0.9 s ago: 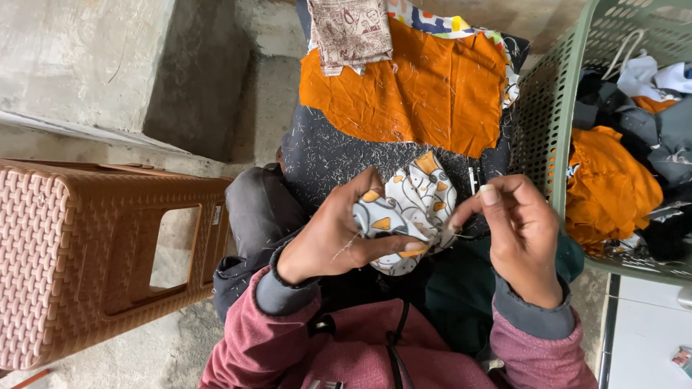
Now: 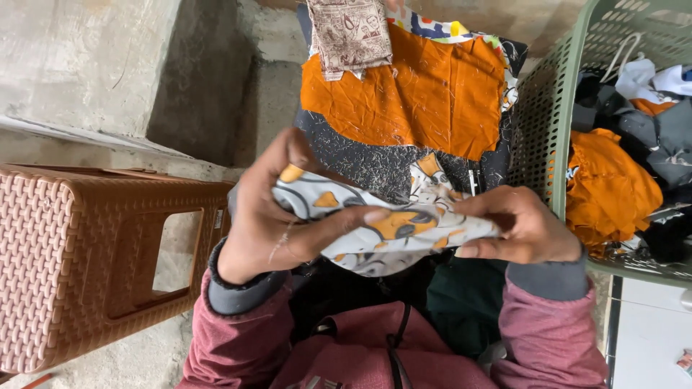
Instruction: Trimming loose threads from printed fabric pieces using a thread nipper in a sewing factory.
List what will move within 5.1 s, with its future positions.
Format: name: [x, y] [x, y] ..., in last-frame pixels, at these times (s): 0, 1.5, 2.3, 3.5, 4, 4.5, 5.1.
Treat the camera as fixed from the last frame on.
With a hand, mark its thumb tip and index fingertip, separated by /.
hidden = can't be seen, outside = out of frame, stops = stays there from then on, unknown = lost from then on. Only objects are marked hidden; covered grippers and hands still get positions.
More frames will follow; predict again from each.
white fabric with grey and yellow cartoon print: [389, 229] [374, 194] [381, 209] [382, 203] [386, 209] [390, 206] [401, 216]
left hand: [371, 216]/[310, 187] [386, 158]/[325, 137] [385, 191]/[323, 158] [400, 212]/[358, 162] [382, 200]/[327, 162] [374, 161]/[356, 151] [418, 203]/[418, 197]
right hand: [468, 257]/[452, 217] [404, 220]/[404, 185] [483, 185]/[481, 184] [413, 220]/[416, 215] [468, 177]/[467, 180] [444, 179]/[445, 180] [450, 179]/[450, 181]

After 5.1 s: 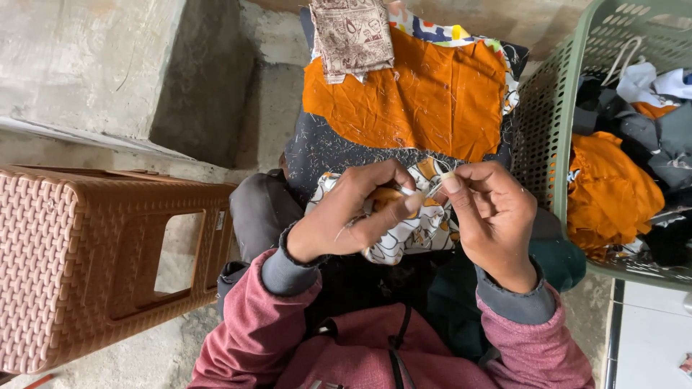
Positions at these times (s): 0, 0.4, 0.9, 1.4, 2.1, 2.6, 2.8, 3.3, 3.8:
left hand: [417, 207]/[417, 200] [433, 220]/[407, 215] [441, 229]/[416, 220] [443, 237]/[409, 222] [442, 239]/[413, 224] [440, 238]/[404, 219] [431, 229]/[401, 208] [414, 219]/[432, 207] [390, 179]/[391, 190]
right hand: [449, 183]/[449, 185] [443, 188]/[443, 193] [436, 185]/[436, 192] [448, 187]/[437, 184] [434, 220]/[432, 222] [461, 207]/[450, 204] [460, 200]/[452, 196] [433, 219]/[440, 187] [481, 218]/[477, 201]

